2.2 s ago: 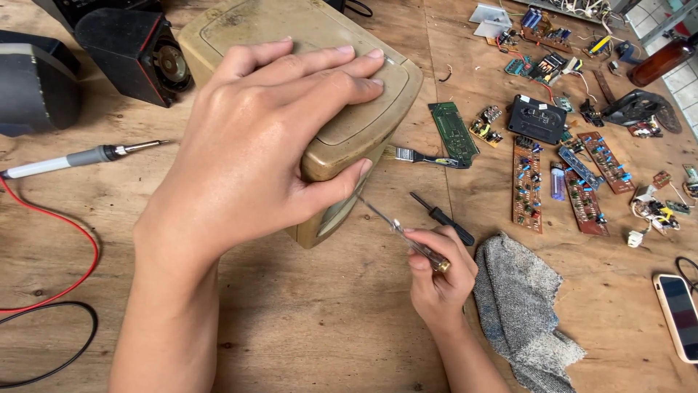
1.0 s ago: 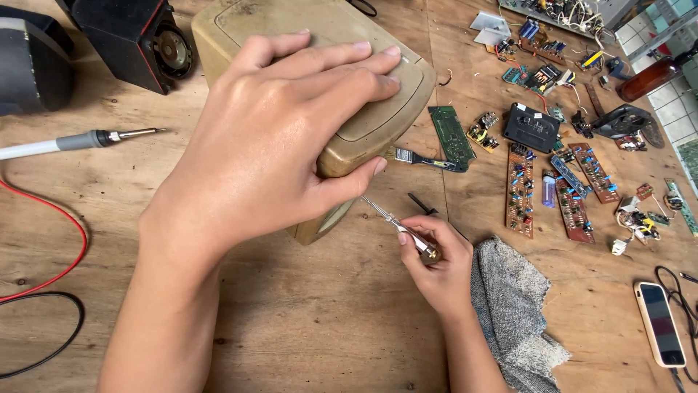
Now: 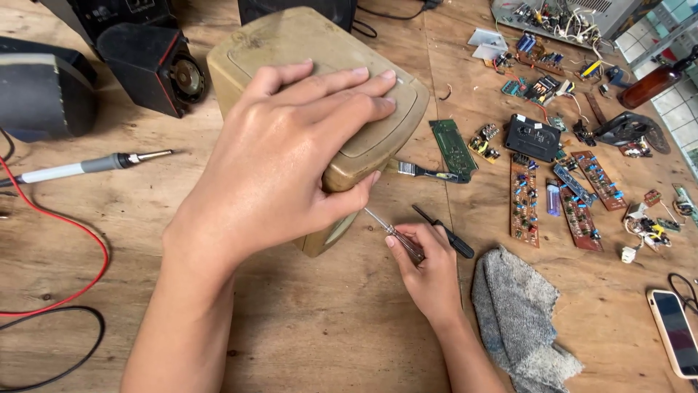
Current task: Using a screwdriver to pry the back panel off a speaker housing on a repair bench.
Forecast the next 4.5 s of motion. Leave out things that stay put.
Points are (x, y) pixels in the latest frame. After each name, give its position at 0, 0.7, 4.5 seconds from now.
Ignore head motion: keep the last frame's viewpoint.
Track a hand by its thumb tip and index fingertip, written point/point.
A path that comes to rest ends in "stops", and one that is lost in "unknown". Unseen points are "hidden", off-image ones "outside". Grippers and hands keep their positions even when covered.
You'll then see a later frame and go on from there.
clear-handled screwdriver: (395, 234) (388, 235) (380, 251)
right hand: (390, 241)/(393, 233) (385, 242)/(386, 232) (417, 265)/(463, 191)

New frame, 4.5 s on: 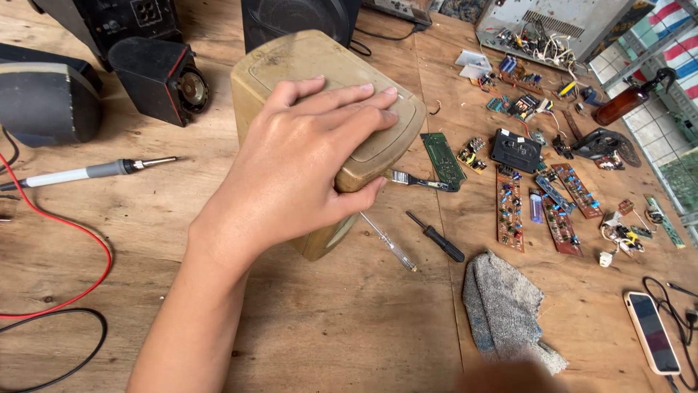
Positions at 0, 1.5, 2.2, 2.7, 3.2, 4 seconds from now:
beige speaker housing: (327, 133) (333, 132) (334, 131) (332, 132) (334, 140) (333, 146)
clear-handled screwdriver: (388, 241) (391, 245) (396, 243) (407, 234) (411, 241) (413, 231)
right hand: (421, 251)/(460, 188) (402, 246)/(405, 263) (394, 254)/(401, 244) (408, 245)/(408, 237) (419, 242)/(422, 251) (413, 238)/(422, 232)

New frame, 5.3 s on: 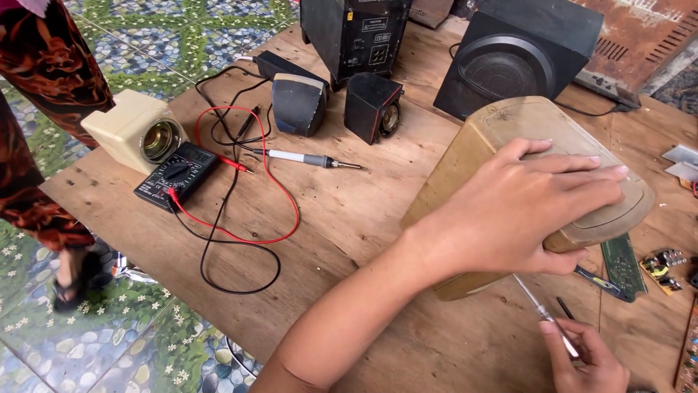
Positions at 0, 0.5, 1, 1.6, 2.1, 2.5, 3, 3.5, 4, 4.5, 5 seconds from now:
beige speaker housing: (523, 196) (518, 195) (518, 195) (518, 195) (518, 195) (518, 195) (518, 195) (518, 195) (518, 195) (520, 185) (501, 180)
clear-handled screwdriver: (545, 314) (543, 314) (545, 308) (546, 312) (550, 316) (550, 317) (549, 316) (548, 314) (552, 315) (555, 325) hidden
left hand: (576, 260)/(615, 191) (582, 343)/(585, 235) (152, 306)/(32, 310) (222, 292)/(119, 271) (242, 254)/(200, 218) (243, 245)/(199, 203) (227, 306)/(141, 270) (227, 298)/(157, 263) (400, 338)/(377, 249) (579, 227)/(571, 179) (562, 184)/(563, 156)
right hand: (548, 324)/(555, 326) (542, 321)/(544, 319) (548, 318)/(550, 321) (551, 321)/(556, 321) (553, 324)/(559, 323) (554, 325)/(559, 324) (553, 325)/(559, 323) (551, 325)/(558, 322) (553, 326)/(569, 319) (561, 334)/(559, 329) (571, 354)/(590, 346)

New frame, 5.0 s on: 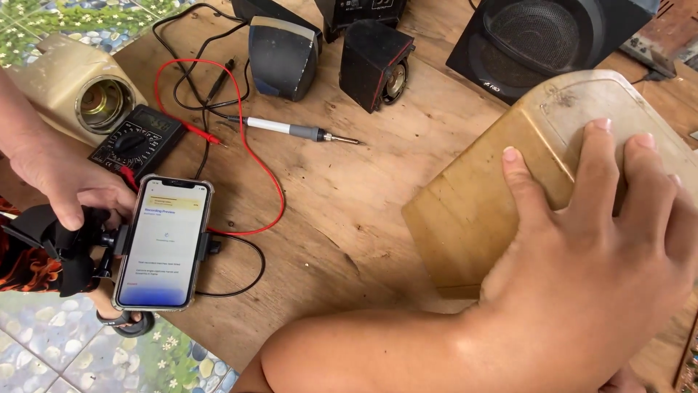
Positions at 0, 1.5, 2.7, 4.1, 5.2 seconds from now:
beige speaker housing: (545, 186) (573, 183) (576, 192) stops
clear-handled screwdriver: hidden (594, 348) (561, 359) (541, 375) hidden
left hand: (648, 212)/(653, 169) (648, 246)/(682, 196) (642, 238)/(677, 197) (641, 235)/(676, 202) (653, 221)/(674, 204)
right hand: (573, 353)/(595, 346) (576, 359)/(580, 352) (550, 365)/(553, 350) (530, 373)/(532, 372) (550, 365)/(548, 379)

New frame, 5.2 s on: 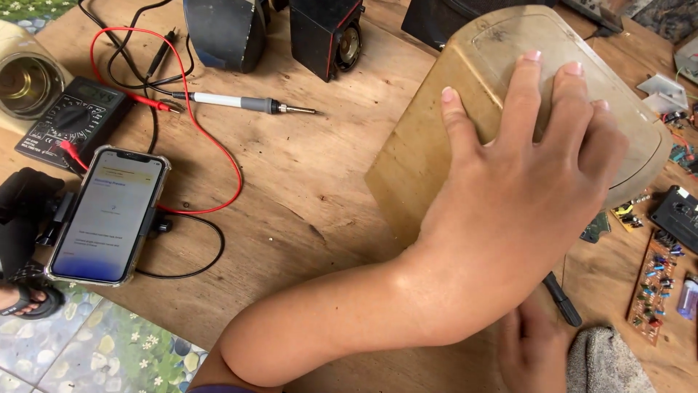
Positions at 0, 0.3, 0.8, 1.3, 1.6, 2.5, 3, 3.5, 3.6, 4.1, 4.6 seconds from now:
beige speaker housing: (513, 131) (507, 131) (492, 136) (501, 141) (503, 139) (506, 142) (508, 141) (522, 138) stops
left hand: (565, 142)/(579, 121) (571, 138)/(577, 116) (577, 160)/(580, 125) (572, 152)/(591, 115) (572, 146)/(590, 112) (568, 147)/(591, 112) (573, 139)/(589, 112) (573, 147)/(591, 112) (563, 145)/(592, 110) (552, 152)/(594, 106) (560, 148)/(592, 107)
right hand: (506, 308)/(505, 322) (493, 305)/(506, 313) (493, 317)/(510, 332) (491, 332)/(505, 341) (479, 321)/(485, 336) (487, 296)/(500, 311) (462, 286)/(476, 266) (488, 286)/(504, 274) (466, 299)/(485, 288) (461, 324)/(493, 324) (479, 317)/(507, 326)

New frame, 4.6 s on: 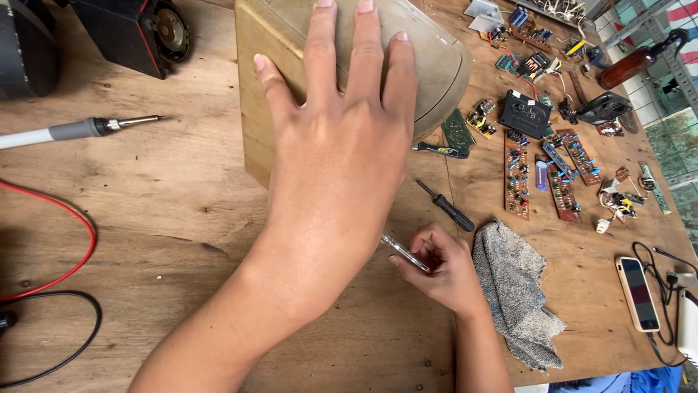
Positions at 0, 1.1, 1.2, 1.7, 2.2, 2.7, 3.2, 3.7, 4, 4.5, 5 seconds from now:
beige speaker housing: (345, 87) (348, 92) (348, 93) (348, 94) (348, 97) (348, 99) (351, 101) (350, 101) (348, 102) stops
clear-handled screwdriver: (393, 245) (408, 242) (407, 244) (409, 240) (401, 245) (398, 237) (403, 240) (404, 238) (402, 239) (416, 252) (412, 252)
left hand: (381, 91)/(392, 45) (378, 81)/(388, 54) (379, 81)/(389, 53) (382, 84)/(389, 54) (385, 81)/(391, 52) (385, 79)/(391, 52) (374, 78)/(388, 60) (371, 74)/(387, 57) (372, 76)/(386, 61) (376, 78)/(388, 59) (367, 78)/(384, 64)
right hand: (394, 260)/(416, 257) (408, 256)/(434, 249) (406, 260)/(431, 252) (407, 252)/(430, 246) (389, 249)/(404, 250) (403, 235)/(410, 245) (400, 248)/(406, 248) (401, 250)/(413, 244) (409, 239)/(408, 254) (399, 245)/(407, 257) (398, 245)/(409, 258)

